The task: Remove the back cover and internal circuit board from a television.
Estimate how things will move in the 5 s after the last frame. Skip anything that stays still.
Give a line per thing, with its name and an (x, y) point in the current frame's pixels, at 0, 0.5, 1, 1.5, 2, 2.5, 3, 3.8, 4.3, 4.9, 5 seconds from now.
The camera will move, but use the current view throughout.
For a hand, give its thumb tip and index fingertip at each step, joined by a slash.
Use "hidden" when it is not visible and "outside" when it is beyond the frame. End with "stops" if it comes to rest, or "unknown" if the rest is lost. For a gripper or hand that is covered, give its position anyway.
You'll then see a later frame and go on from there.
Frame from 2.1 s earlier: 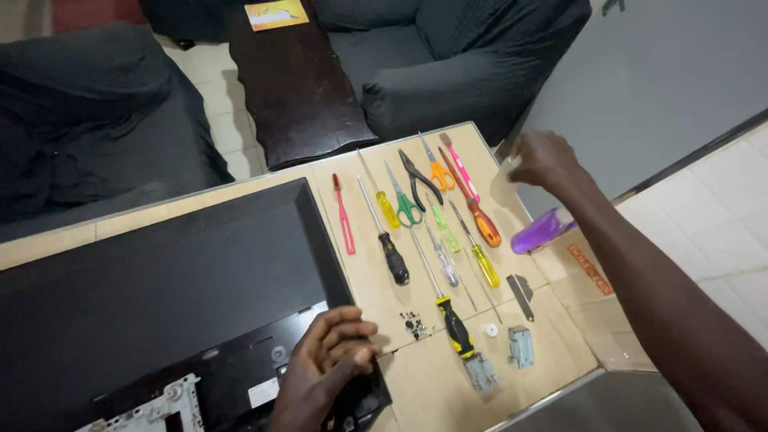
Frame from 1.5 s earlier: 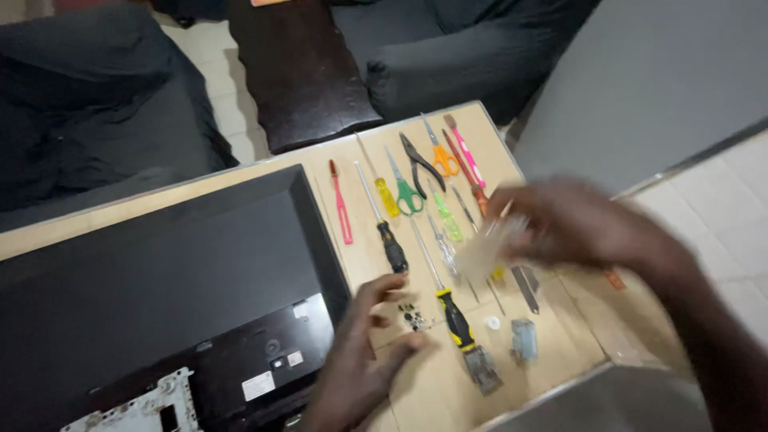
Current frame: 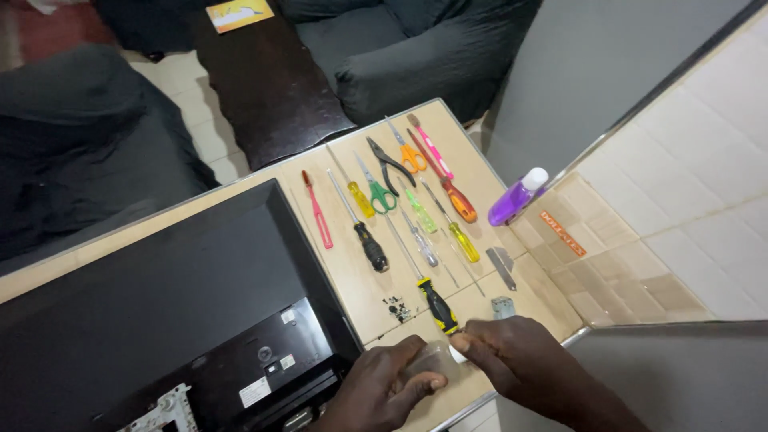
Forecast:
small clear plastic bottle: (432, 360) (459, 365) (550, 280) (558, 280) (558, 280) (558, 280) (558, 280) (558, 280) (558, 280) hidden hidden
white bottle cap: (457, 353) (519, 309) (569, 273) (579, 275) (579, 275) (579, 275) (579, 275) (579, 275) (579, 275) hidden hidden
purple bottle with white cap: (515, 199) (515, 199) (515, 199) (515, 199) (503, 205) (508, 218) (507, 220) (481, 235) stops
small grey metal bracket: (503, 308) (503, 308) (503, 308) (503, 308) (503, 308) (503, 308) (503, 308) (500, 345) (497, 323) hidden hidden
left hand: (442, 374)/(424, 376) (469, 381)/(444, 366) (452, 393)/(445, 364) (406, 405)/(405, 380) (353, 416)/(358, 393) (352, 421)/(360, 393) outside/(359, 407) outside outside outside outside
right hand: (460, 347)/(476, 358) (473, 349)/(491, 365) (562, 285)/(570, 275) (561, 244)/(563, 207) (524, 196)/(522, 189) (522, 208)/(537, 201) (525, 218)/(533, 199) (520, 337)/(508, 315) (496, 324)/(498, 291) (338, 210)/(342, 204) (339, 204)/(346, 203)

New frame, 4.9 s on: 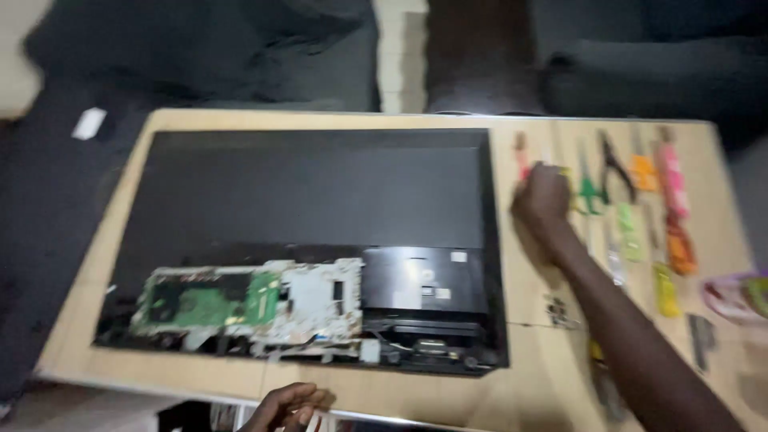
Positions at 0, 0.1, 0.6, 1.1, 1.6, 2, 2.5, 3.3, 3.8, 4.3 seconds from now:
green circuit board on metal plate: (252, 300) (252, 300) (252, 300) (294, 308) (287, 297) (284, 278) (269, 266) (226, 259) stops
long black strip with small circuit board: hidden hidden hidden hidden hidden (259, 321) (259, 321) (259, 321) (242, 321) (244, 280)
left hand: (306, 409)/(315, 395) (298, 431)/(301, 404) (144, 396)/(146, 380) (132, 302)/(132, 297) (133, 285)/(143, 280) (156, 274)/(158, 267) (157, 264)/(159, 248) (157, 326)/(166, 310) (165, 335)/(170, 327) (175, 285)/(172, 275)
right hand: (524, 190)/(530, 186) (528, 185)/(534, 188) (431, 294)/(428, 282) (345, 323)/(353, 310) (337, 314)/(358, 293) (342, 294)/(360, 272) (352, 281)/(365, 264) (324, 315)/(325, 298) (307, 328)/(297, 308) (315, 292)/(315, 280)

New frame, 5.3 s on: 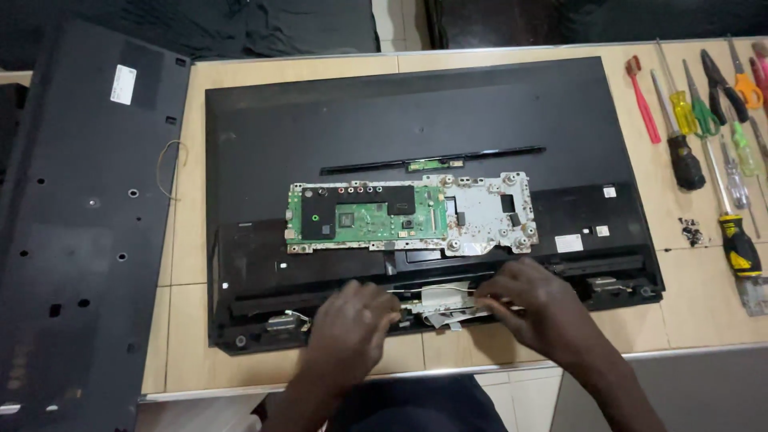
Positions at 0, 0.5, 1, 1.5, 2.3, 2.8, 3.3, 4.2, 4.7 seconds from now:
long metal strip with foil tape: (438, 305) (436, 306) (437, 303) (435, 294) (394, 292) (271, 156) (276, 164) (271, 171) (271, 171)
white wire with connectors: (364, 298) (364, 298) (364, 298) (364, 298) (370, 316) (376, 318) (372, 312) (302, 320) (325, 328)
left hand: (394, 313)/(397, 309) (373, 327)/(386, 309) (392, 316)/(382, 315) (367, 323)/(366, 306) (292, 268)/(312, 270) (204, 236)/(205, 233) (227, 238)/(223, 230) (280, 321)/(282, 309) (322, 300)/(320, 308)
right hand: (481, 305)/(481, 293) (483, 313)/(483, 299) (479, 306)/(480, 295) (489, 295)/(489, 282) (508, 314)/(491, 294) (509, 330)/(499, 325) (504, 326)/(501, 320) (333, 329)/(338, 326) (365, 321)/(361, 309)

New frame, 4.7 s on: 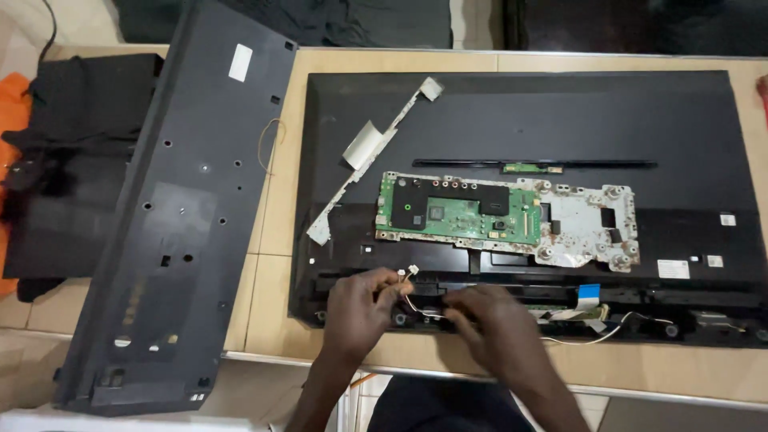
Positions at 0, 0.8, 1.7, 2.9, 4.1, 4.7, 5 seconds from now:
green circuit board on metal plate: (506, 218) (506, 218) (504, 210) (534, 189) (466, 212) (481, 216) (481, 216)
white wire with connectors: (426, 312) (441, 304) (454, 312) (423, 301) stops
left hand: (410, 286)/(406, 294) (406, 285)/(412, 286) (416, 281)/(415, 286) (510, 256)/(492, 213) (469, 276)/(447, 252) (448, 276)/(429, 255) (431, 268)/(407, 251)
right hand: (449, 313)/(444, 301) (476, 299)/(478, 297) (498, 253)/(486, 176) (497, 180)/(562, 131) (513, 241)/(516, 242) outside outside

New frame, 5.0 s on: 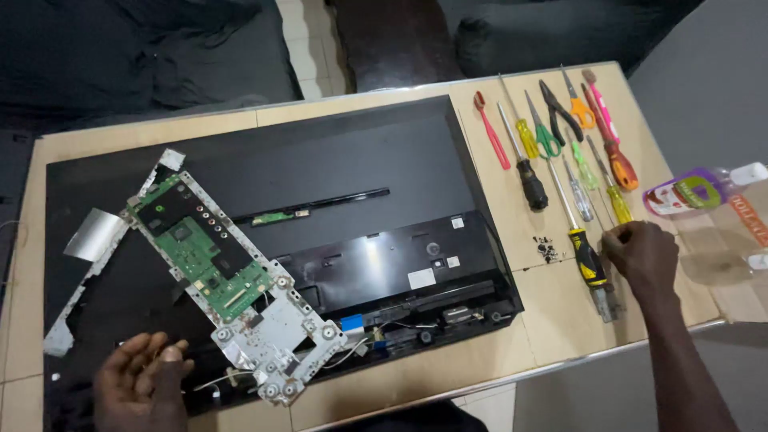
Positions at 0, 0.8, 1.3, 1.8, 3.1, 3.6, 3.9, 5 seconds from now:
thin metal pick: (599, 222) hidden hidden (195, 311) (180, 311) (200, 318) (215, 302) hidden
thin metal pick: (608, 210) (663, 240) hidden hidden (303, 273) (278, 285) (279, 279) (283, 257)
left hand: (173, 353)/(145, 342) (510, 331)/(525, 332) (268, 361)/(281, 352) (181, 296)/(197, 292) (182, 311)/(202, 302) (189, 350)/(205, 318) (198, 339)/(213, 302) (221, 322)/(235, 297)
right hand: (606, 236)/(609, 245) (639, 271)/(635, 284) (570, 258)/(587, 266) (506, 314)/(495, 313) (321, 264)/(307, 261) (316, 297)/(307, 294) (288, 287)/(279, 278) (284, 278)/(267, 277)

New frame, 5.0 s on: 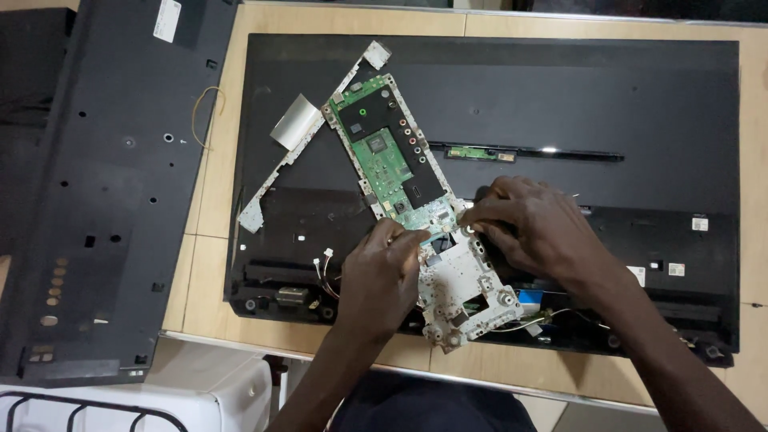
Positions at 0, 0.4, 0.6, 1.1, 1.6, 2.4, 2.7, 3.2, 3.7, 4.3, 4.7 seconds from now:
green circuit board on metal plate: (418, 210) (418, 210) (417, 209) (417, 208) (417, 206) (411, 207) (412, 208) (411, 208) (413, 211) (406, 216) (403, 221)
thin metal pick: hidden hidden hidden (393, 250) (389, 237) (392, 231) (393, 229) (419, 203) (430, 201) (377, 228) (367, 247)
thin metal pick: (522, 211) (516, 207) (512, 202) (511, 205) (512, 223) (513, 254) (511, 238) (509, 212) (506, 187) hidden hidden
left hand: (408, 253)/(426, 231) (415, 250)/(432, 236) (426, 241)/(436, 232) (436, 232)/(435, 244) (437, 220)/(436, 207) (430, 225)/(442, 227) (427, 224)/(444, 225) (430, 223)/(438, 213) (427, 223)/(441, 219) (388, 240)/(393, 224) (394, 252)/(393, 248)
right hand: (483, 227)/(462, 220) (477, 224)/(464, 224) (463, 235)/(458, 226) (459, 238)/(462, 231) (485, 237)/(468, 232) (466, 248)/(457, 240) (473, 239)/(462, 237) (464, 221)/(457, 225) (466, 224)/(457, 230) (446, 265)/(450, 245) (468, 269)/(480, 253)

